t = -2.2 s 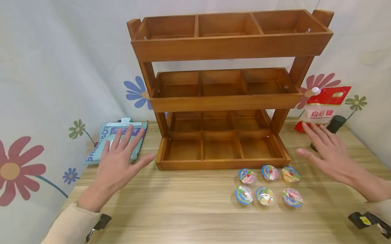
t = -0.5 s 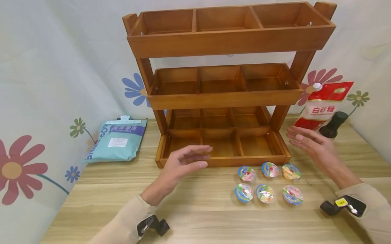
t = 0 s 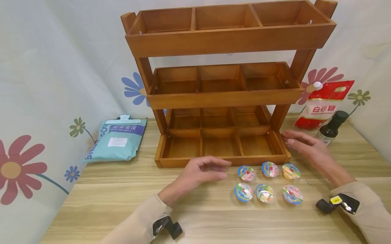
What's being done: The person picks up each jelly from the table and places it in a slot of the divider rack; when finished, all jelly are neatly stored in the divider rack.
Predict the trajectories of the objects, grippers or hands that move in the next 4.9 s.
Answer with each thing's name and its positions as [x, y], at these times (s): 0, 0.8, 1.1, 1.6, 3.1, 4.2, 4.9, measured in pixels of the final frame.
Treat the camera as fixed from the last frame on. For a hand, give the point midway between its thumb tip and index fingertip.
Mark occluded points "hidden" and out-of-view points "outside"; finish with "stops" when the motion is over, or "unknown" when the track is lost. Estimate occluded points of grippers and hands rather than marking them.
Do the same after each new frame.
jelly cup with blue and green lid: [243, 192] [243, 192] [243, 192] [244, 192] [243, 185] [246, 149] [256, 138]
left hand: [222, 169] [231, 181] [233, 185] [236, 189] [238, 184] [240, 149] [250, 138]

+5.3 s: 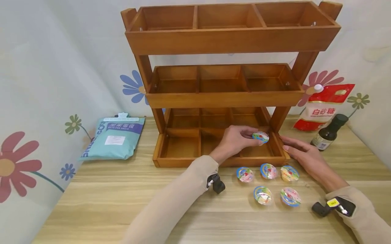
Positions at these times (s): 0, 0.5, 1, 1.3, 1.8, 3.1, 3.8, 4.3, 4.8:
left hand: [255, 137] [257, 135] [262, 135] [260, 136] [260, 139] [253, 139] [243, 157] [241, 165] [242, 170]

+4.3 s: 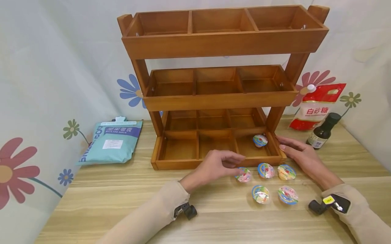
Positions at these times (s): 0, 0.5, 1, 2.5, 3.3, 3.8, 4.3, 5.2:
pink jelly cup: [243, 175] [243, 175] [244, 175] [244, 172] [252, 158] [258, 151] [259, 147] [262, 147]
left hand: [239, 165] [239, 170] [240, 174] [239, 172] [247, 157] [253, 150] [254, 147] [257, 148]

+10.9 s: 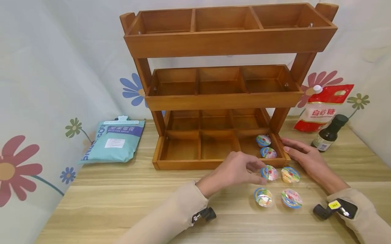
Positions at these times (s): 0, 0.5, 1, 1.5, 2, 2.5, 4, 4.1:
yellow jelly cup: [263, 197] [263, 197] [263, 197] [263, 197] [264, 198] [263, 198] [256, 182] [255, 179]
left hand: [260, 174] [261, 185] [260, 188] [260, 193] [259, 197] [259, 196] [253, 182] [252, 179]

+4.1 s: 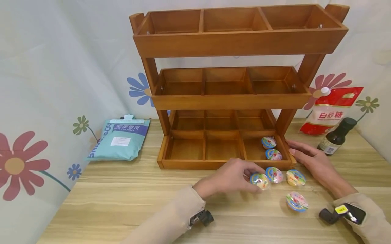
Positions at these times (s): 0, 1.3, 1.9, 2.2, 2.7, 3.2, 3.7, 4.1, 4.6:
yellow jelly cup: [260, 181] [232, 139] stops
left hand: [257, 181] [230, 140] [229, 138] [229, 139] [229, 139] [229, 139] [228, 138] [226, 137] [242, 141]

